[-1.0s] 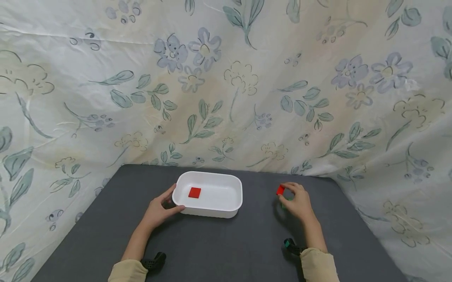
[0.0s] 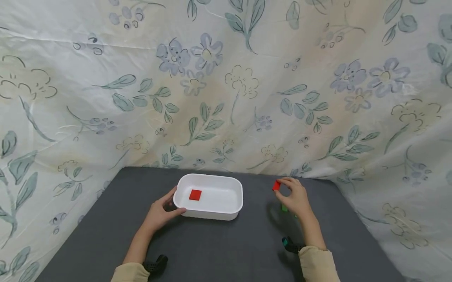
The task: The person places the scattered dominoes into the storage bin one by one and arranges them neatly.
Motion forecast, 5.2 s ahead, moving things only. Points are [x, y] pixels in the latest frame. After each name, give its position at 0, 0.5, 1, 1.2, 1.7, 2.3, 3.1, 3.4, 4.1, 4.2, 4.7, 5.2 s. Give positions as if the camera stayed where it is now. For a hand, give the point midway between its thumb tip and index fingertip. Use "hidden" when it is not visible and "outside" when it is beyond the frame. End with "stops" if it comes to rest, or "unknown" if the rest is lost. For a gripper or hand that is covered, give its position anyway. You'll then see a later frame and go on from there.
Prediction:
red domino: [276, 186] [265, 185] [257, 184] [254, 184] [248, 185] [237, 184] [225, 185] [220, 188] [213, 191] [212, 192] [206, 194] [205, 194]
right hand: [278, 187] [267, 185] [258, 184] [254, 184] [249, 184] [238, 184] [226, 186] [221, 189] [214, 192] [212, 193] [207, 195] [205, 195]

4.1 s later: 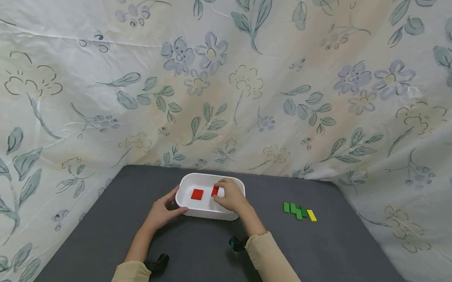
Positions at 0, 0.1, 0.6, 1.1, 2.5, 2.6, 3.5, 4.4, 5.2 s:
red domino: [215, 191] [213, 192] [208, 195] stops
right hand: [215, 192] [214, 193] [208, 195] [207, 195] [205, 196] [205, 196] [204, 193] [230, 189] [262, 192]

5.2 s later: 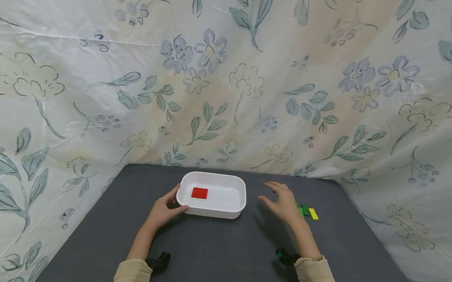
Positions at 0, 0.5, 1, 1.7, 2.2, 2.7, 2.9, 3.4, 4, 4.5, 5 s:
green domino: [287, 205] [287, 205] [287, 205] [288, 206] [288, 205] [287, 205] [287, 205] [288, 205] [289, 201] [289, 199] [286, 196]
right hand: [264, 191] [277, 193] [284, 198] [288, 208] [290, 207] [290, 207] [290, 206] [290, 206] [292, 201] [292, 201] [289, 196]

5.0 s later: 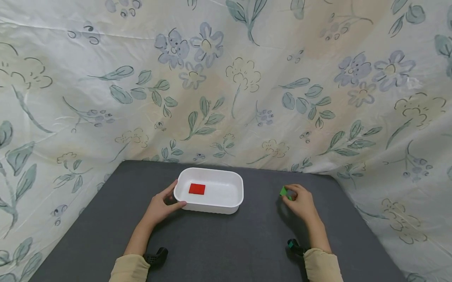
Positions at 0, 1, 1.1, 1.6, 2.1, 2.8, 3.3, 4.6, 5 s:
green domino: [283, 192] [273, 188] [272, 186] [262, 182] [250, 180] [235, 178] [225, 179] [207, 190] [207, 187]
right hand: [286, 192] [275, 188] [274, 187] [263, 183] [251, 181] [237, 179] [226, 181] [208, 191] [208, 188]

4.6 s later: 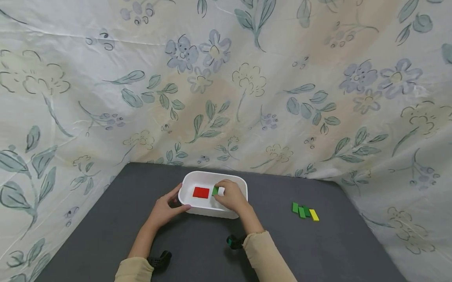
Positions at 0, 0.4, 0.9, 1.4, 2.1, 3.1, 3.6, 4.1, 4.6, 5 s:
right hand: [216, 192] [216, 189] [215, 191] [213, 193] [212, 193] [227, 185] [214, 191] [213, 193] [211, 193] [211, 189]

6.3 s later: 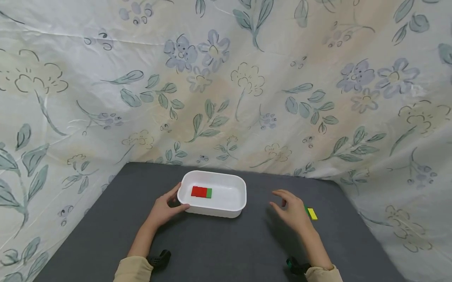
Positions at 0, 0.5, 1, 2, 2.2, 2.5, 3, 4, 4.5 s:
green domino: [293, 206] [293, 206] [294, 206] [294, 206] [294, 206] [293, 206] [294, 203] [294, 196] [285, 196]
right hand: [273, 200] [288, 199] [299, 206] [298, 209] [298, 209] [298, 209] [299, 204] [298, 198] [288, 198]

